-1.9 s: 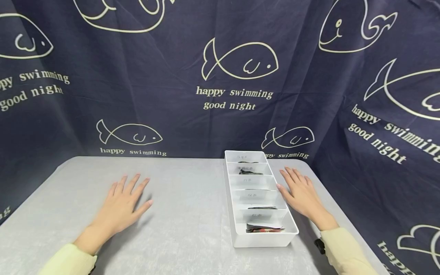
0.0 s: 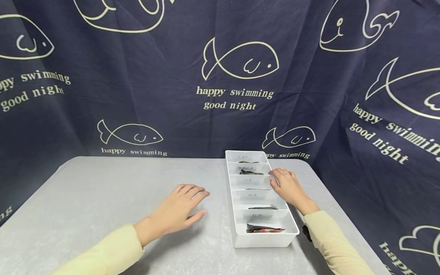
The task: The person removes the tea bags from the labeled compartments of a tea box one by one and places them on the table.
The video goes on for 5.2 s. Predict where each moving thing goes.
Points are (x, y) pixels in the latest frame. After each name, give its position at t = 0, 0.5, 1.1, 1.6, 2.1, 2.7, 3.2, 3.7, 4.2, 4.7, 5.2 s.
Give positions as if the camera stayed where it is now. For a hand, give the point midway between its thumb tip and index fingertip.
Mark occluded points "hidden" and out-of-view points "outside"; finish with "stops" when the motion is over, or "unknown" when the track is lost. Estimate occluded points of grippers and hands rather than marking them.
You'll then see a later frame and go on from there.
red and black tea bag: (265, 227) (265, 227) (265, 227) (265, 227) (265, 227) (265, 228) (266, 225) (262, 220) (258, 215) (257, 203) (236, 178)
left hand: (211, 203) (229, 206) (248, 217) (255, 226) (258, 230) (258, 230) (258, 224) (256, 216) (252, 206) (249, 190) (228, 167)

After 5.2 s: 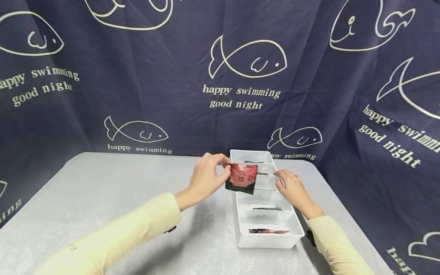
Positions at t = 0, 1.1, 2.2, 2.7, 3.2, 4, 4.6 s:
red and black tea bag: (242, 178) (213, 173) (211, 177) stops
left hand: (233, 167) (207, 165) (206, 166) (220, 173) (238, 193) (261, 227) (261, 230)

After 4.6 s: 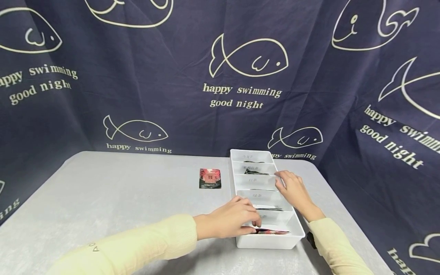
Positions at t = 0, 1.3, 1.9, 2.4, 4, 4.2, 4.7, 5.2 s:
red and black tea bag: (268, 231) (266, 221) (262, 205) (243, 187) (184, 175) stops
left hand: (261, 231) (258, 214) (250, 195) (231, 178) (176, 168) (176, 168) (178, 166) (180, 167)

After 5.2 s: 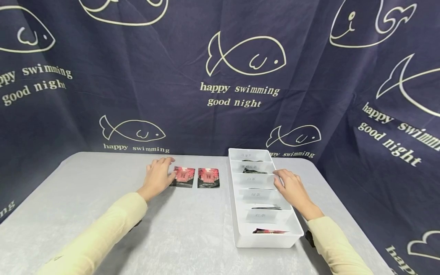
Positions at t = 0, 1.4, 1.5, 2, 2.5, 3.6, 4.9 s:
red and black tea bag: hidden hidden hidden (268, 231) (268, 231) (270, 227) (263, 213)
left hand: (178, 167) (235, 202) (239, 205) (255, 220) (262, 228) (264, 226) (256, 206)

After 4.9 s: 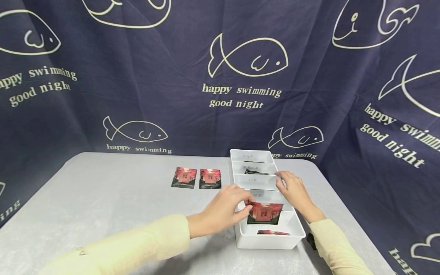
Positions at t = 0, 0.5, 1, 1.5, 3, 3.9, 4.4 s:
red and black tea bag: (265, 213) (251, 194) (214, 181) (182, 178) (160, 174) (163, 177) (163, 177)
left hand: (257, 206) (242, 187) (206, 174) (175, 171) (152, 166) (155, 163) (173, 170)

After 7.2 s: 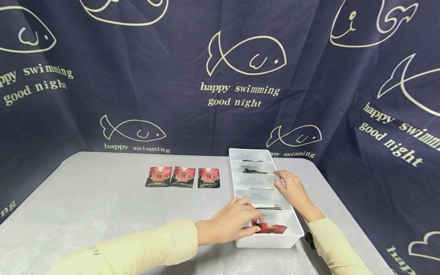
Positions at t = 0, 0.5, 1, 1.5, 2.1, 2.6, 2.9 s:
red and black tea bag: (270, 228) (270, 228) (265, 224) (258, 208) (237, 188) (206, 179) (188, 178)
left hand: (266, 228) (265, 226) (260, 219) (249, 201) (226, 182) (197, 174) (181, 172)

